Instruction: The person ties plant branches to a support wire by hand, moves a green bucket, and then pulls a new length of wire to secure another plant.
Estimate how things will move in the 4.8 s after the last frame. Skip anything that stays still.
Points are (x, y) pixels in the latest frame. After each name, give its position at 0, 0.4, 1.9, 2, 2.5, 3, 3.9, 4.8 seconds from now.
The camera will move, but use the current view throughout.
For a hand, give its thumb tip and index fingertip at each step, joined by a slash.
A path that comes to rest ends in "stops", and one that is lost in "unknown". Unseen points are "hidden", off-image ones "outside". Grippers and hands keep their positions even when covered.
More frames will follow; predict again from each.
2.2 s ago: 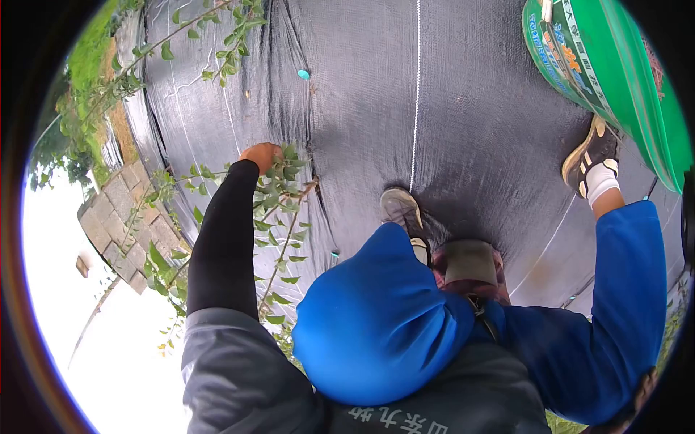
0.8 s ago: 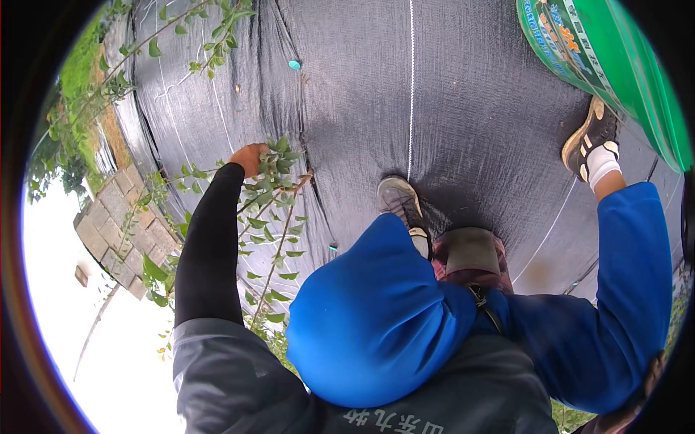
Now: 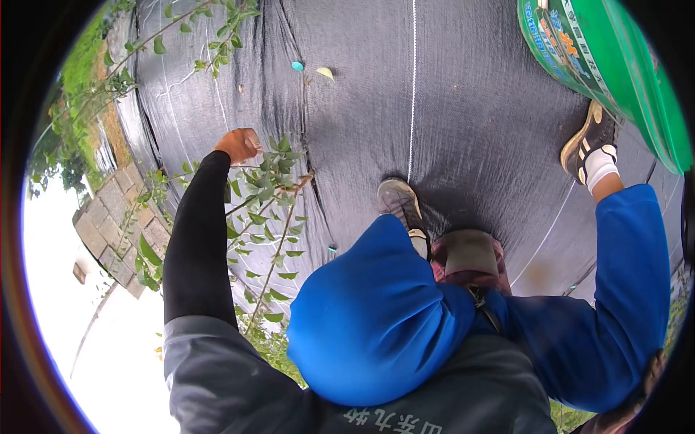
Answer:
white tie wire: hidden hidden (211, 198) (213, 197) (211, 181) (211, 153) (206, 162) (207, 160)
left hand: (255, 149)/(254, 144) (298, 73)/(308, 67) (242, 188)/(242, 183) (242, 190)/(242, 184) (214, 159)/(225, 154) (220, 170)/(231, 163) (212, 179)/(205, 146) (211, 167)/(215, 156)

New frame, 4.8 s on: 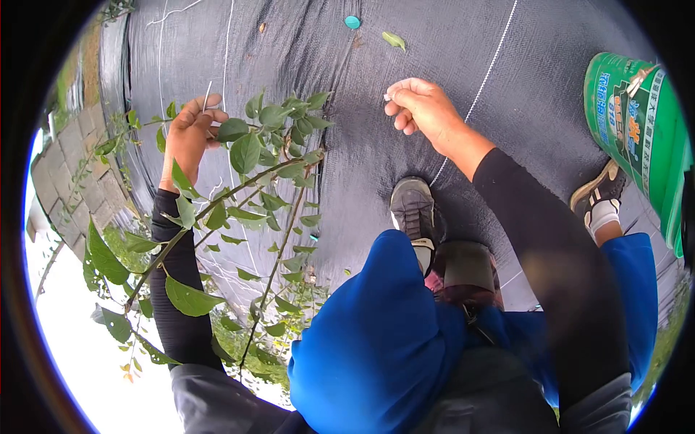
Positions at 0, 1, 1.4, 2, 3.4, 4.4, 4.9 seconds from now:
white tie wire: (206, 103) hidden hidden hidden hidden (262, 113) (227, 144)
left hand: (209, 114)/(217, 100) (194, 178)/(192, 166) (184, 163)/(197, 144) (320, 314)/(305, 296) (197, 243)/(174, 214) (274, 338)/(261, 332) (277, 339)/(260, 331)
right hand: (394, 92)/(389, 96) (503, 205)/(495, 203) (534, 241)/(523, 230) (557, 334)/(550, 318) (349, 227)/(340, 205) (266, 165)/(287, 126) (249, 171)/(238, 160)

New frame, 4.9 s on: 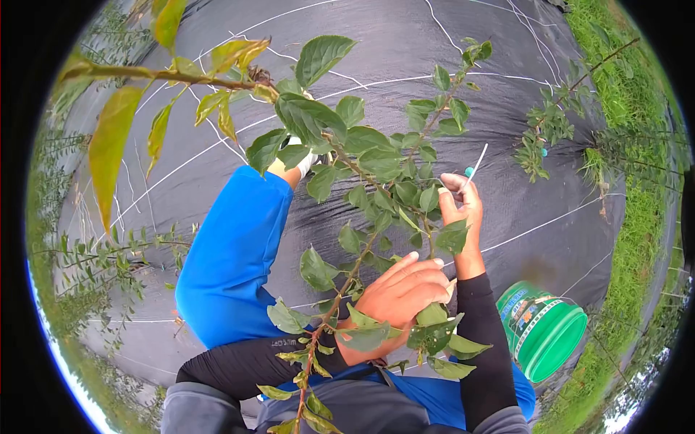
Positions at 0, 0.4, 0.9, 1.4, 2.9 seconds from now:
white tie wire: (470, 177) (475, 172) (469, 207) (406, 252) (440, 231)
left hand: (433, 312)/(443, 297) (409, 274)/(415, 263) (381, 240)/(389, 228) (397, 233)/(402, 216) (370, 205)/(372, 198)
right hand: (445, 191)/(448, 179) (452, 176)/(442, 178) (446, 207)/(430, 204) (402, 282)/(404, 268) (465, 233)/(455, 238)

